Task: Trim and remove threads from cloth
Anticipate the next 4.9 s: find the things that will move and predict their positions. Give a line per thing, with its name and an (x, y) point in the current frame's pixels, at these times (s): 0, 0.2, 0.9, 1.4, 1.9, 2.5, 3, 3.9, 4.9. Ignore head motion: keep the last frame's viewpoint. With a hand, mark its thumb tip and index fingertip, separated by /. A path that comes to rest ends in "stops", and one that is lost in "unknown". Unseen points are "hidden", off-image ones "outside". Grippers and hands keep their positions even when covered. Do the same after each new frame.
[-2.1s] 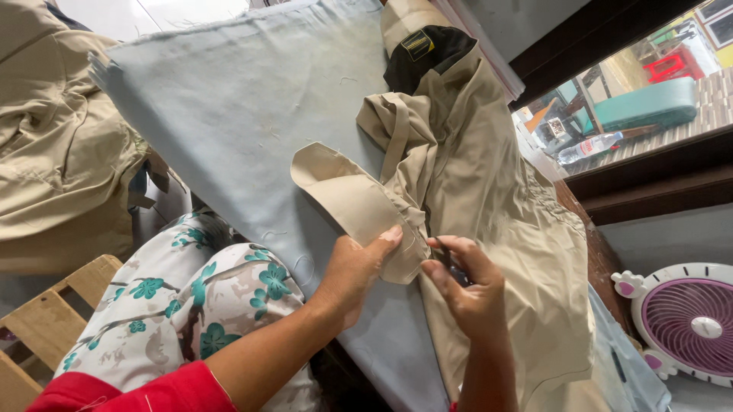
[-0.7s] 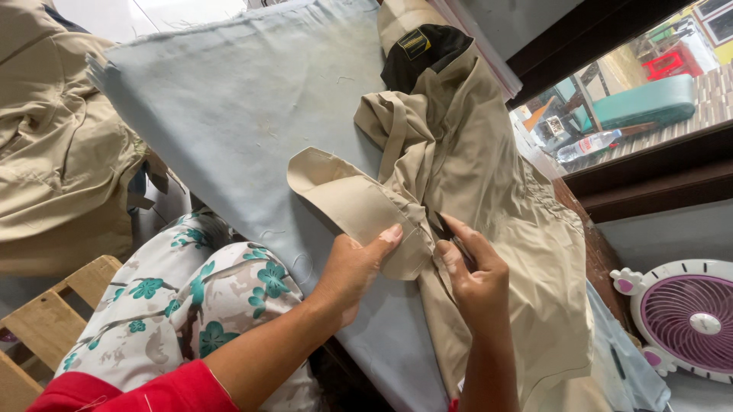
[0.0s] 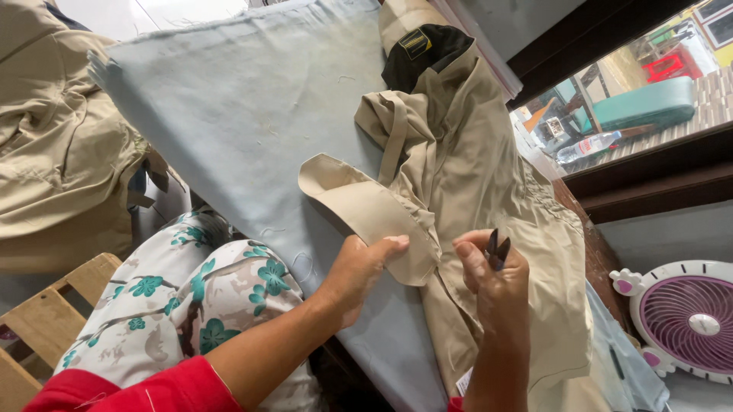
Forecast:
beige shirt with black inner yoke: (474, 192) (475, 193) (475, 191) (473, 193) (474, 192) (473, 193) (475, 195) (473, 191) (502, 210)
black thread snips: (496, 254) (488, 252) (456, 254) (446, 275) (434, 242) (450, 245) (511, 283) (460, 241) (459, 250)
left hand: (421, 234)/(410, 235) (402, 207)/(401, 219) (436, 243)/(408, 238) (401, 231)/(411, 234) (394, 220)/(401, 216) (403, 231)/(414, 228) (410, 252)/(418, 241) (419, 215)/(412, 220) (356, 203)/(357, 183)
right hand: (461, 247)/(460, 244) (455, 243)/(451, 240) (434, 241)/(433, 239) (419, 275)/(416, 281) (432, 251)/(433, 223) (433, 251)/(441, 227) (480, 278)/(487, 314) (429, 233)/(426, 234) (436, 246)/(438, 229)

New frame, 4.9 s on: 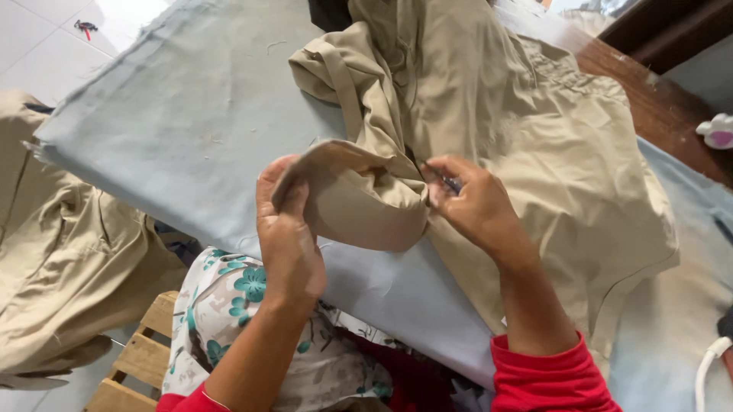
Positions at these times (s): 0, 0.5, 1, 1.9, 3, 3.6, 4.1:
beige shirt with black inner yoke: (475, 120) (495, 130) (492, 125) (485, 126) (464, 120) (458, 123) (454, 127)
black thread snips: (450, 183) (438, 186) (473, 169) (425, 213) (403, 219) (421, 193) (403, 198)
left hand: (300, 184)/(292, 163) (358, 210)/(382, 216) (427, 261)/(435, 242) (369, 201)/(360, 173) (352, 184)/(352, 176) (321, 176)/(337, 173) (325, 175)/(341, 172)
right hand: (422, 190)/(420, 169) (397, 190)/(398, 207) (433, 169)/(437, 187) (395, 189)/(393, 182) (385, 196)/(377, 196) (400, 204)/(398, 187) (388, 207)/(394, 189)

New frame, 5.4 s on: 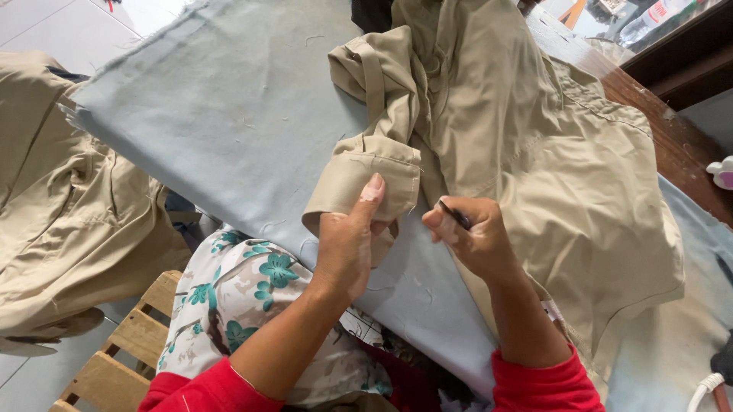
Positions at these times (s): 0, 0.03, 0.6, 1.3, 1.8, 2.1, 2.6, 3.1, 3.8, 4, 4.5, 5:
beige shirt with black inner yoke: (490, 137) (490, 137) (491, 139) (488, 136) (488, 136) (488, 137) (480, 138) (477, 140) stops
black thread snips: (456, 215) (452, 214) (456, 184) (415, 191) (462, 185) (440, 200) (478, 192) (483, 210) (464, 214) (472, 189) (472, 212) (492, 211)
left hand: (382, 171)/(377, 167) (383, 171)/(379, 168) (363, 170)/(375, 166) (362, 171)/(374, 169) (395, 182)/(391, 188) (414, 216)/(407, 245) (420, 183)/(399, 194) (407, 191)/(401, 199) (412, 190)/(399, 196) (407, 196)/(394, 201) (403, 188)/(395, 195) (393, 180)/(386, 192)
right hand: (423, 213)/(432, 239) (417, 216)/(427, 232) (456, 186)/(434, 185) (413, 203)/(408, 198) (430, 188)/(434, 177) (414, 196)/(421, 180) (435, 193)/(438, 186) (449, 216)/(450, 240) (425, 224)/(431, 236) (432, 192)/(434, 191) (434, 211)/(434, 225) (459, 206)/(461, 238)

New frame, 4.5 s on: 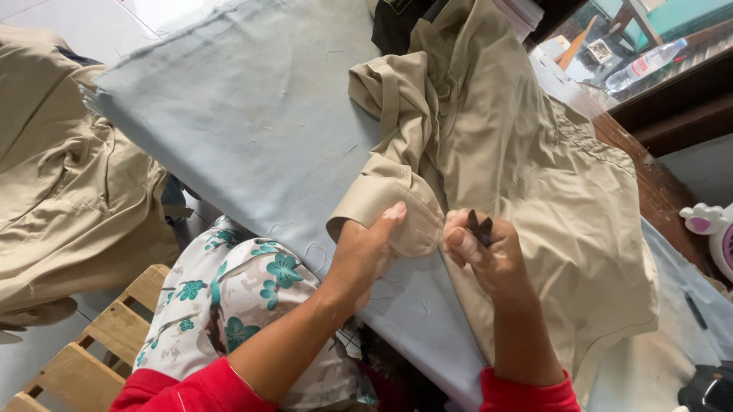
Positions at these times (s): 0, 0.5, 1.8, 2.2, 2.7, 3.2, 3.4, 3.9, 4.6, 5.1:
black thread snips: (480, 231) (499, 231) (469, 211) (456, 205) (456, 203) (445, 204) (445, 204) (453, 199) (471, 205) (459, 201)
left hand: (418, 202)/(405, 209) (411, 194)/(398, 205) (411, 186)/(401, 188) (392, 189)/(387, 185) (404, 195)/(394, 187) (394, 194)/(392, 185) (396, 197)/(396, 188) (422, 199)/(406, 204) (426, 229)/(430, 212) (343, 158)/(372, 167)
right hand: (444, 227)/(442, 241) (469, 224)/(467, 255) (452, 204)/(442, 214) (444, 213)/(444, 202) (449, 202)/(444, 202) (440, 214)/(436, 206) (437, 213)/(432, 205) (436, 205)/(436, 208) (447, 197)/(441, 217) (431, 201)/(436, 204)

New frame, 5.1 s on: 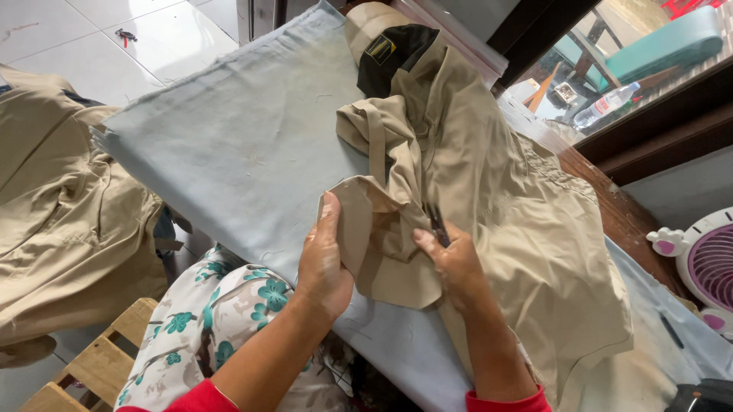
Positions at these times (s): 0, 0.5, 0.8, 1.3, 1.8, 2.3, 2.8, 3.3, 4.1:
black thread snips: (439, 229) (482, 209) (485, 207) (471, 207) (464, 231) (481, 260) (468, 280) (439, 263) (447, 243)
left hand: (331, 190)/(358, 199) (333, 194)/(363, 208) (374, 211)/(387, 219) (329, 198)/(360, 206) (348, 213)/(369, 217) (420, 259)/(417, 249) (407, 278)/(397, 255) (397, 240)/(405, 245) (377, 224)/(390, 219)
right hand: (413, 229)/(418, 232) (466, 212)/(441, 206) (470, 203)/(430, 194) (460, 199)/(432, 215) (445, 219)/(436, 210) (444, 241)/(444, 236) (449, 251)/(448, 251) (436, 258)/(428, 249) (437, 253)/(435, 219)

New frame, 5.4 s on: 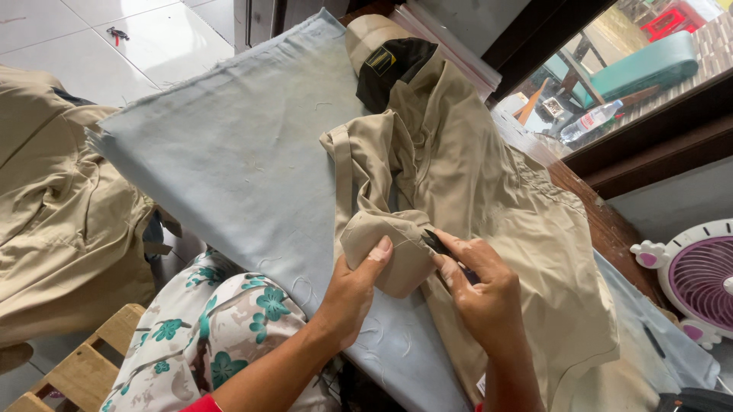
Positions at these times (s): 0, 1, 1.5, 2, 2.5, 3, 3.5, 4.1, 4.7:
black thread snips: (447, 252) (471, 263) (448, 271) (455, 275) (467, 292) (450, 259) (431, 257) (449, 268) (466, 275)
left hand: (386, 239)/(402, 232) (401, 263)/(409, 248) (407, 260)/(422, 253) (414, 267)/(422, 254) (404, 263)/(408, 252) (398, 250)/(411, 242) (406, 257)/(415, 246) (418, 286)/(425, 279) (353, 251)/(350, 239)
right hand: (438, 259)/(435, 231) (444, 268)/(448, 282) (439, 267)/(433, 259) (440, 266)/(433, 259) (429, 295)/(429, 306) (444, 270)/(442, 237) (434, 266)/(429, 242) (441, 272)/(438, 260) (431, 275)/(421, 270)

